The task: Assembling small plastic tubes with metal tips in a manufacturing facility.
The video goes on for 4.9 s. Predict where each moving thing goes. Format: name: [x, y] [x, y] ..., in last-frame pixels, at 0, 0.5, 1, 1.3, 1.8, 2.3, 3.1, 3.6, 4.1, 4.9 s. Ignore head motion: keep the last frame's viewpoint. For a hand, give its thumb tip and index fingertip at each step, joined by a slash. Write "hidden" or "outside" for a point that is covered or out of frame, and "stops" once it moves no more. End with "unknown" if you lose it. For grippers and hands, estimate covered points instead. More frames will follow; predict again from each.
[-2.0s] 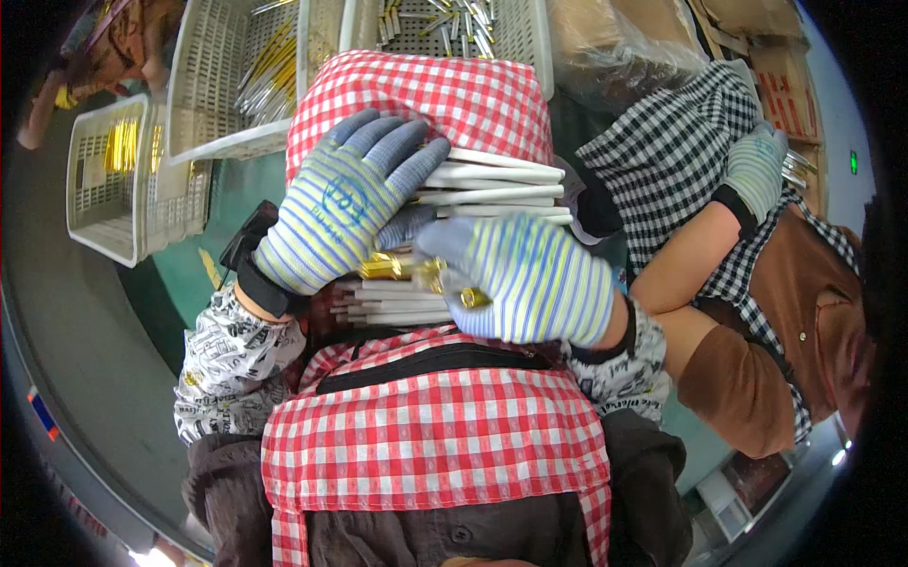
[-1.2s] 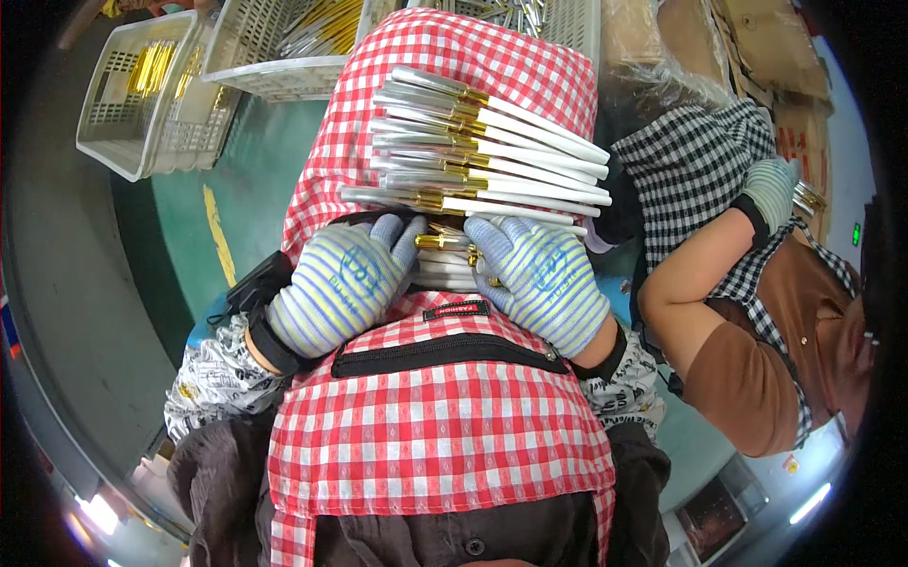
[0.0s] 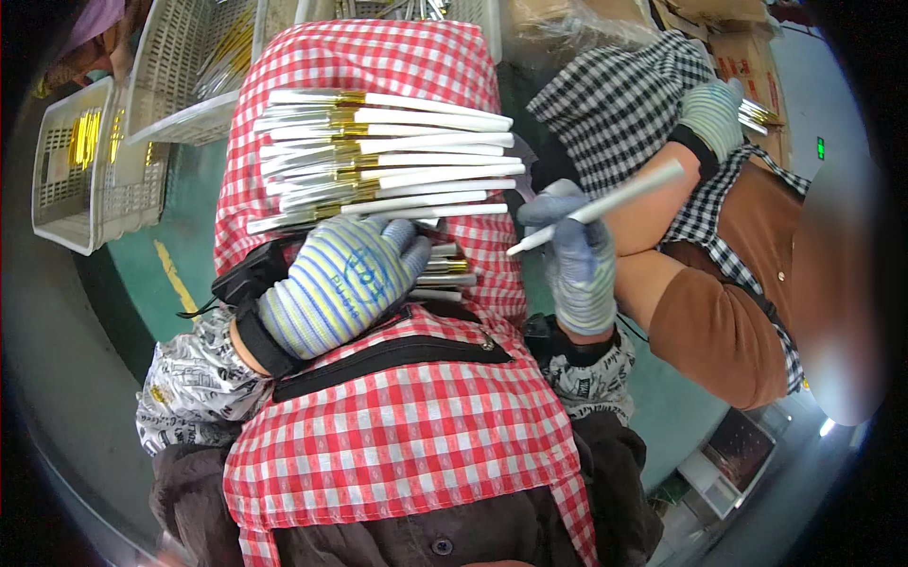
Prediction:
white plastic tube: [599, 207] [591, 227] [523, 225] [482, 228] [434, 284] [424, 283] [414, 104] [429, 96] hidden hidden
silver and gold metal tip: hidden [421, 243] [362, 255] [356, 242] [341, 284] [351, 283] [325, 105] [311, 93] hidden hidden
silver and gold metal tip: hidden hidden hidden hidden hidden hidden hidden hidden [415, 248] [417, 202]
left hand: [401, 274]/[418, 242] [375, 273]/[391, 234] [354, 275]/[382, 228] [336, 261]/[371, 217] [335, 314]/[335, 263] [314, 288]/[335, 252] [298, 123]/[322, 89] [328, 296]/[344, 271] [311, 285]/[327, 258] [316, 184]/[334, 155]
right hand: [558, 220]/[528, 216] [569, 238]/[555, 214] [460, 252]/[450, 230] [528, 235]/[510, 196] [465, 301]/[467, 274] [432, 289]/[435, 286] [458, 126]/[447, 97] [431, 258]/[405, 232] [448, 271]/[443, 238] [411, 232]/[407, 203]

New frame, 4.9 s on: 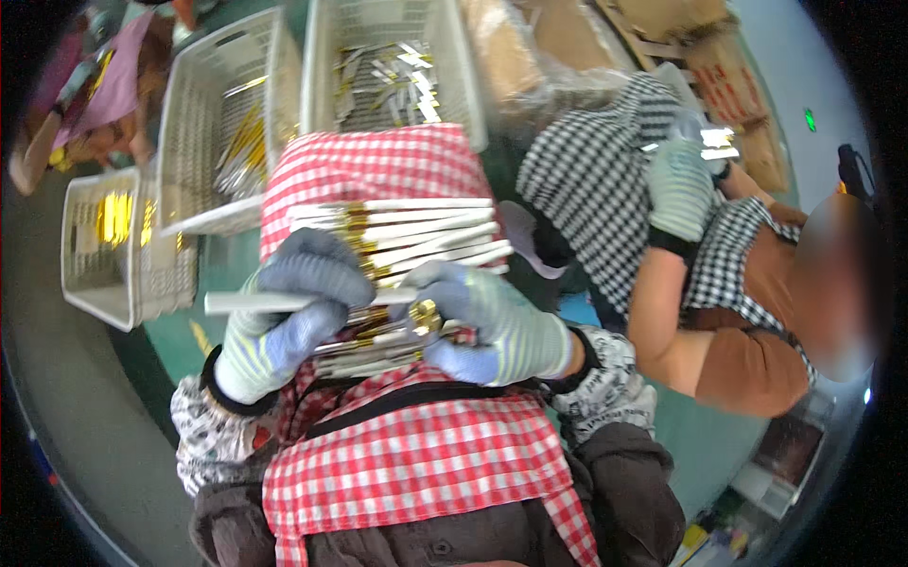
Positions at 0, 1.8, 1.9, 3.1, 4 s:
white plastic tube: [305, 301] [178, 281] [160, 270] [394, 205] hidden
silver and gold metal tip: [426, 316] [360, 295] [354, 289] hidden hidden
left hand: [342, 322]/[353, 294] [221, 291]/[273, 276] [195, 270]/[254, 269] [319, 216]/[334, 181] [359, 316]/[383, 235]
right hand: [424, 341]/[417, 319] [380, 332]/[368, 302] [407, 324]/[396, 292] [457, 276]/[432, 255] [460, 355]/[442, 334]

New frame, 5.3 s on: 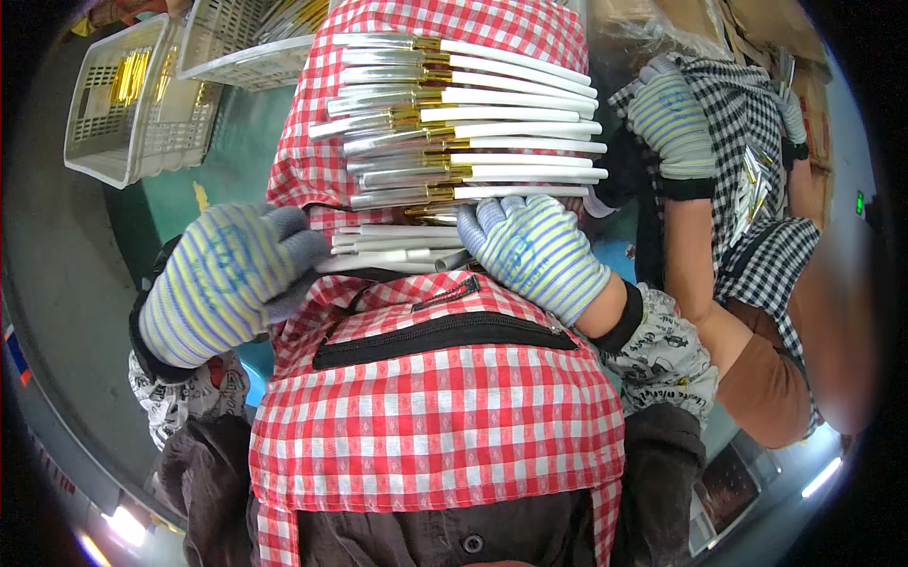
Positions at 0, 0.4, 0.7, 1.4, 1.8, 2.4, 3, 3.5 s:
white plastic tube: [372, 261] [370, 257] [416, 235] [398, 279] [398, 283] [306, 24] [514, 141] [514, 141]
silver and gold metal tip: [454, 259] [503, 231] [552, 226] [510, 282] [490, 286] hidden hidden hidden
silver and gold metal tip: hidden hidden hidden hidden hidden hidden [516, 252] [494, 251]
left hand: [303, 285]/[313, 254] [292, 278]/[307, 245] [326, 258]/[353, 225] [356, 302]/[368, 264] [355, 293]/[368, 261] [455, 119]/[491, 50] [435, 128]/[467, 80] [358, 159]/[392, 118]
right hand: [478, 239]/[470, 210] [540, 245]/[528, 218] [607, 219]/[585, 206] [508, 307]/[524, 285] [496, 305]/[513, 290] [487, 206]/[487, 164] [530, 267]/[531, 235] [504, 264]/[515, 247]

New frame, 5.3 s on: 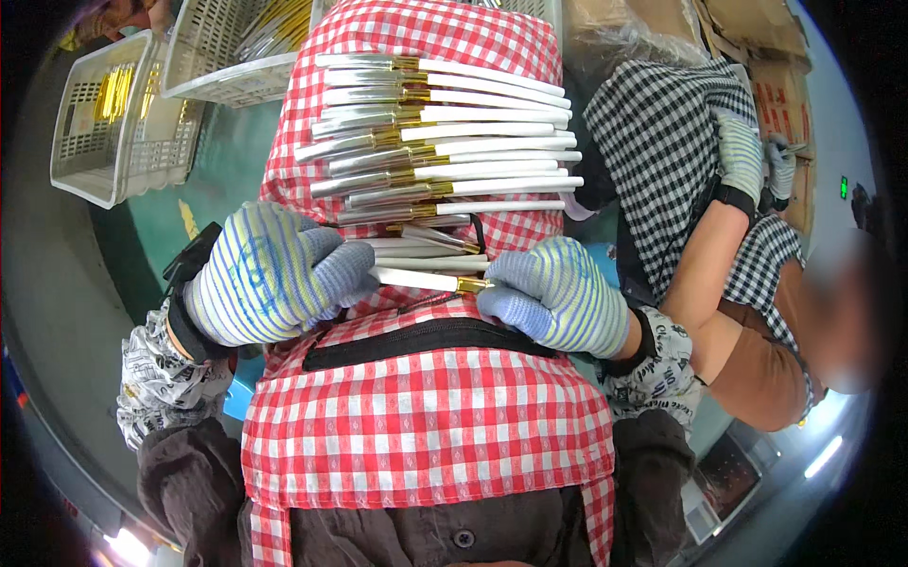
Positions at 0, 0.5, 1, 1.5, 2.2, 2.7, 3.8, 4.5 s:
white plastic tube: [397, 278] [307, 56] [541, 86] [510, 127] [526, 69] [494, 78] hidden hidden
silver and gold metal tip: [485, 286] [466, 227] [443, 163] [420, 102] hidden hidden hidden hidden
silver and gold metal tip: hidden hidden hidden [502, 271] [565, 280] [545, 281] [580, 240] [524, 209]
left hand: [352, 291]/[359, 250] [445, 187]/[483, 109] [454, 92]/[483, 55] [390, 132]/[428, 92] [463, 59]/[492, 25] [410, 93]/[436, 55] [402, 278]/[427, 249] [267, 240]/[268, 195]
right hand: [481, 308]/[495, 291] [456, 225]/[446, 191] [467, 252]/[454, 226] [524, 265]/[513, 239] [542, 286]/[539, 267] [522, 293]/[516, 267] [580, 253]/[569, 221] [566, 237]/[549, 207]

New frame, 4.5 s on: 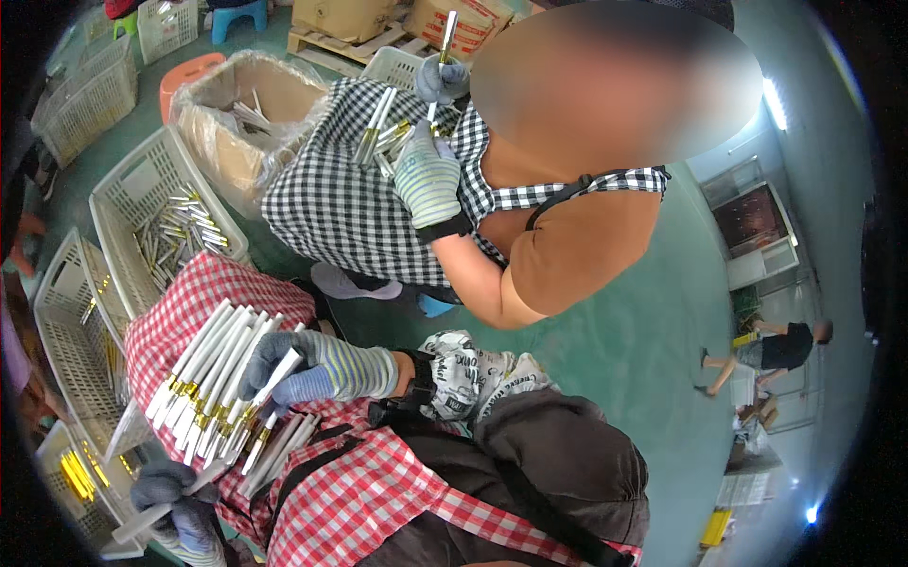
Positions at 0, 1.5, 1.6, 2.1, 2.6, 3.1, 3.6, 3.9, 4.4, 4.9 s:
white plastic tube: [170, 500] [147, 450] [123, 412] [224, 441] [196, 400] [186, 393] stops
silver and gold metal tip: [272, 383] [231, 426] [239, 390] [270, 406] [230, 359] [218, 340] stops
white plastic tube: hidden hidden hidden hidden hidden hidden hidden [312, 428] [310, 428] [323, 388]
left hand: [181, 497]/[172, 481] [146, 449]/[141, 415] [130, 440]/[105, 393] [210, 467]/[195, 452] [184, 433]/[171, 412] [186, 438]/[174, 414] [268, 482]/[267, 458] [282, 461]/[279, 434] [282, 456]/[276, 438] [279, 483]/[279, 463]
right hand: [272, 391]/[256, 384] [244, 439]/[231, 421] [254, 414]/[244, 389] [282, 418]/[280, 394] [242, 378]/[238, 355] [266, 355]/[246, 341] [321, 430]/[299, 418] [328, 428]/[321, 414] [330, 421]/[324, 408] [342, 362]/[328, 352]

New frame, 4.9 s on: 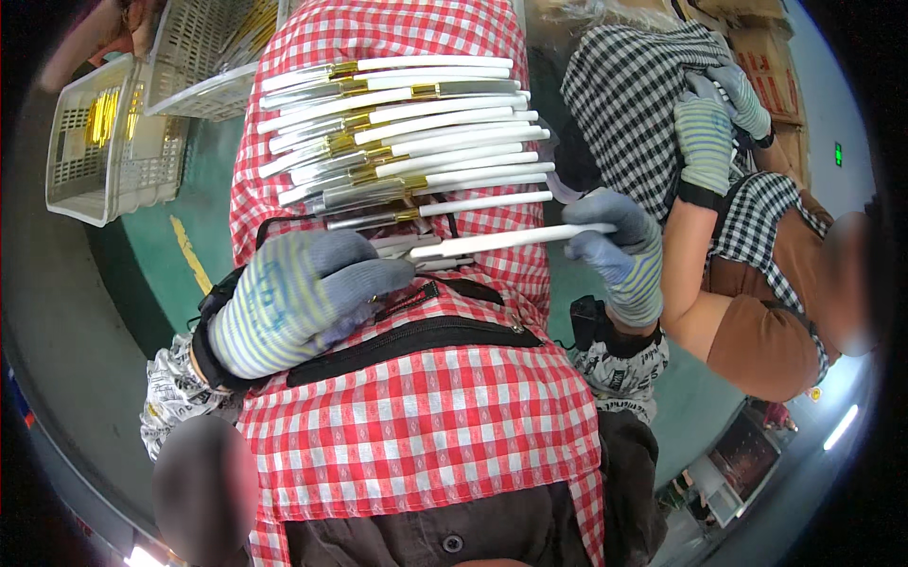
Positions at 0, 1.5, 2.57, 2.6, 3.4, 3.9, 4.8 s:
white plastic tube: [511, 238] [437, 301] [469, 197] [467, 172] [453, 124] [453, 124] hidden
silver and gold metal tip: [376, 301] hidden [368, 205] [363, 185] [316, 139] [316, 139] hidden
white plastic tube: hidden hidden hidden hidden hidden [381, 264] [359, 182]
silver and gold metal tip: hidden hidden hidden hidden hidden [430, 219] [504, 163]
left hand: [368, 295]/[393, 273] [370, 318]/[372, 286] [333, 231]/[345, 172] [326, 213]/[340, 155] [331, 280]/[360, 247] [339, 298]/[343, 253] [250, 213]/[270, 149]
right hand: [572, 241]/[570, 217] [464, 308]/[483, 294] [484, 215]/[489, 202] [489, 195]/[494, 178] [429, 244]/[420, 221] [435, 252]/[439, 239] [536, 173]/[537, 148]

